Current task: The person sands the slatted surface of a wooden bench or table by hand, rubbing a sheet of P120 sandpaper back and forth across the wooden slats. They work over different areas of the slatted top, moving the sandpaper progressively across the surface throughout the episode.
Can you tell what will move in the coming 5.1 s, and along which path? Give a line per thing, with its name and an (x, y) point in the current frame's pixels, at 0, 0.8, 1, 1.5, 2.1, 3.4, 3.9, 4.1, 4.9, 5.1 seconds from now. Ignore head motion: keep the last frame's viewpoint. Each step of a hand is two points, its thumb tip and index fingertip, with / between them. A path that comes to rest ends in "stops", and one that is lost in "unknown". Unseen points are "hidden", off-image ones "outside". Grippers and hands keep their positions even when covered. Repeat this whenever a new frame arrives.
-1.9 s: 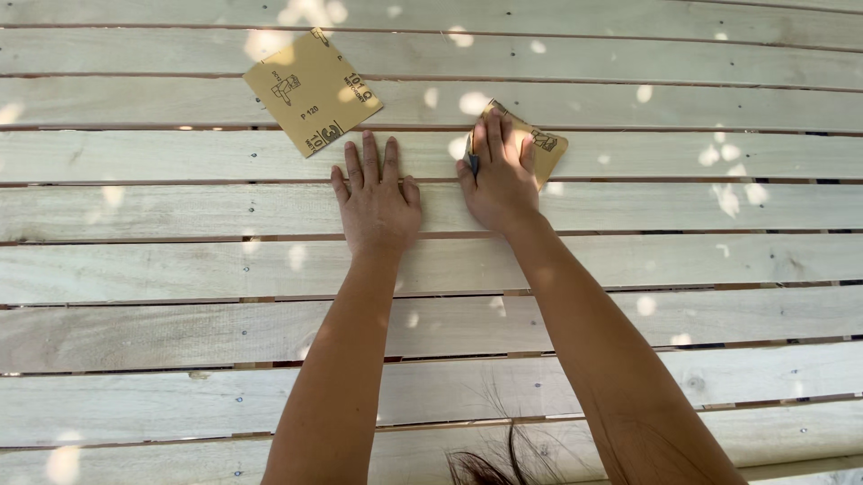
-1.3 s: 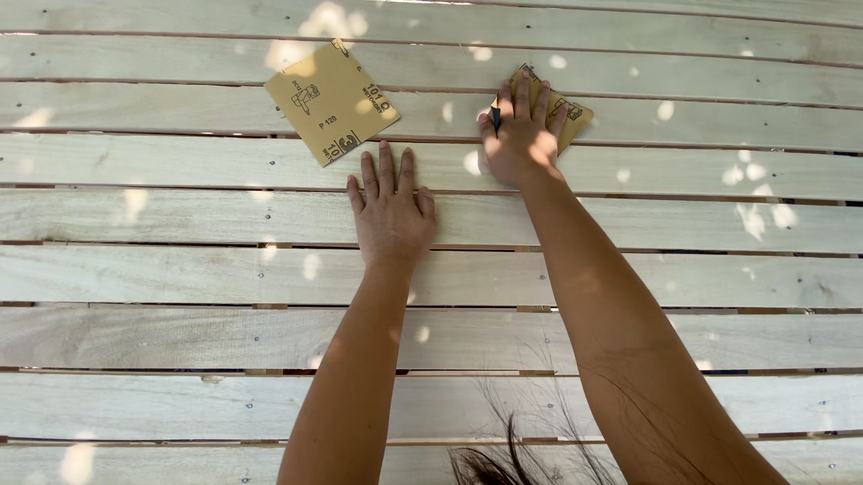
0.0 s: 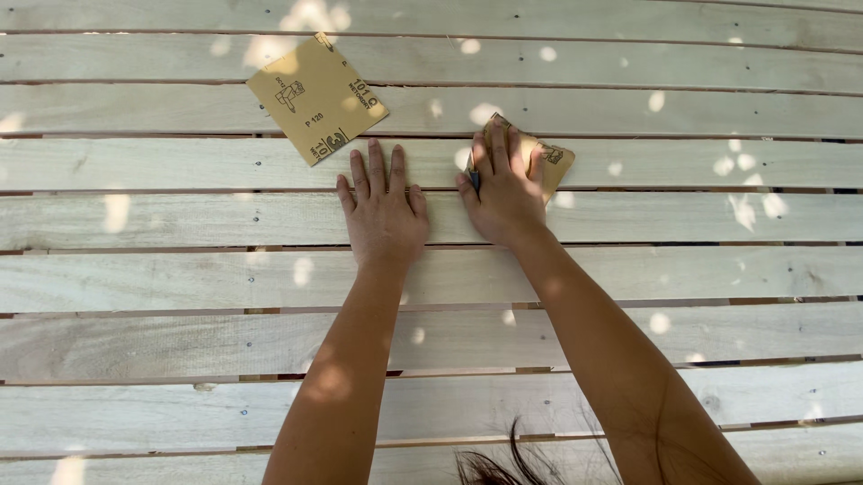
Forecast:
folded tan sandpaper sheet: (522, 159) (500, 145) (496, 104) (493, 154) (520, 215) (576, 178) (629, 135) (571, 132) (564, 128) (642, 132)
left hand: (414, 187)/(394, 146) (413, 190)/(396, 151) (414, 187)/(397, 147) (416, 188)/(401, 148) (414, 188)/(396, 149) (494, 180)/(474, 137) stops
right hand: (462, 177)/(481, 136) (438, 165)/(454, 121) (434, 117)/(453, 75) (433, 179)/(449, 136) (463, 237)/(478, 189) (525, 202)/(539, 158) (591, 149)/(593, 140) (570, 151)/(570, 144) (569, 144)/(569, 137) (629, 134)/(631, 122)

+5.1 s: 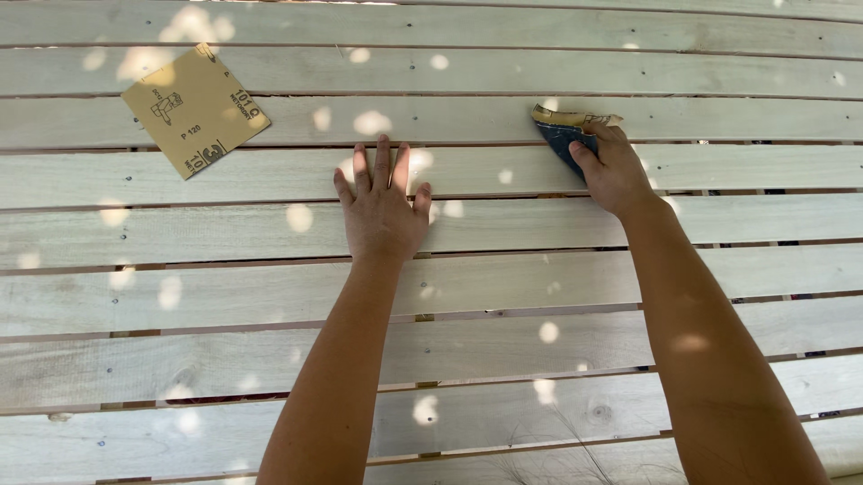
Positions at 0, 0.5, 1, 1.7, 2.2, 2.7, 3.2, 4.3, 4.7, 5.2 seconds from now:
folded tan sandpaper sheet: (574, 136) (563, 136) (588, 131) (577, 117) (515, 112) (510, 113) (493, 114) (537, 100) (539, 104) (503, 108)
right hand: (560, 138)/(565, 127) (556, 142)/(554, 132) (577, 162)/(570, 145) (547, 142)/(547, 126) (513, 143)/(522, 133) (508, 147)/(508, 134) (504, 148)/(503, 137) (545, 144)/(538, 131) (534, 141)/(534, 136) (509, 144)/(504, 139)

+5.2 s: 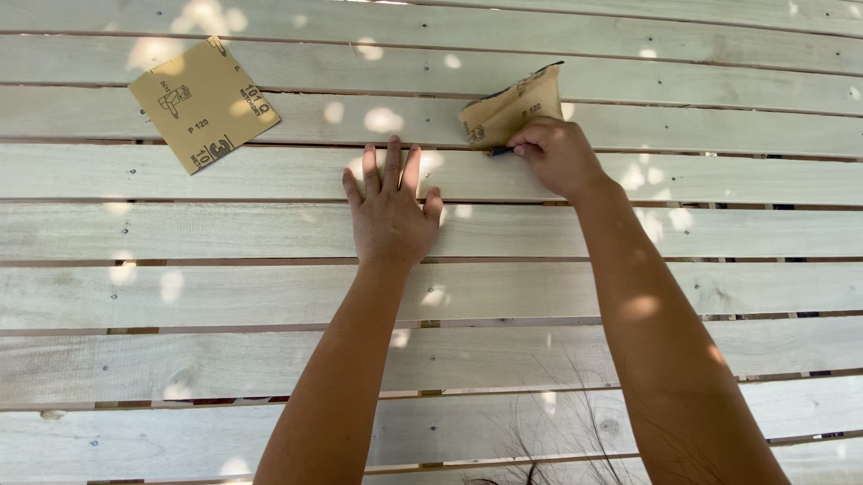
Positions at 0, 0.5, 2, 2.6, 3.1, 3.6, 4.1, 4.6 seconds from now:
folded tan sandpaper sheet: (512, 112) (578, 110) (460, 149) (445, 185) (433, 108) (422, 191) (426, 233) (424, 140)
left hand: (431, 189)/(414, 147) (432, 190)/(413, 148) (417, 182)/(400, 142) (316, 203)/(290, 162) (334, 194)/(312, 150) (337, 199)/(315, 154) (342, 191)/(321, 144) (328, 177)/(332, 148)
right hand: (517, 148)/(512, 143) (577, 144)/(569, 142) (461, 190)/(461, 187) (398, 215)/(391, 182) (378, 124)/(403, 80) (369, 219)/(380, 170) (376, 252)/(385, 204) (371, 151)/(377, 112)

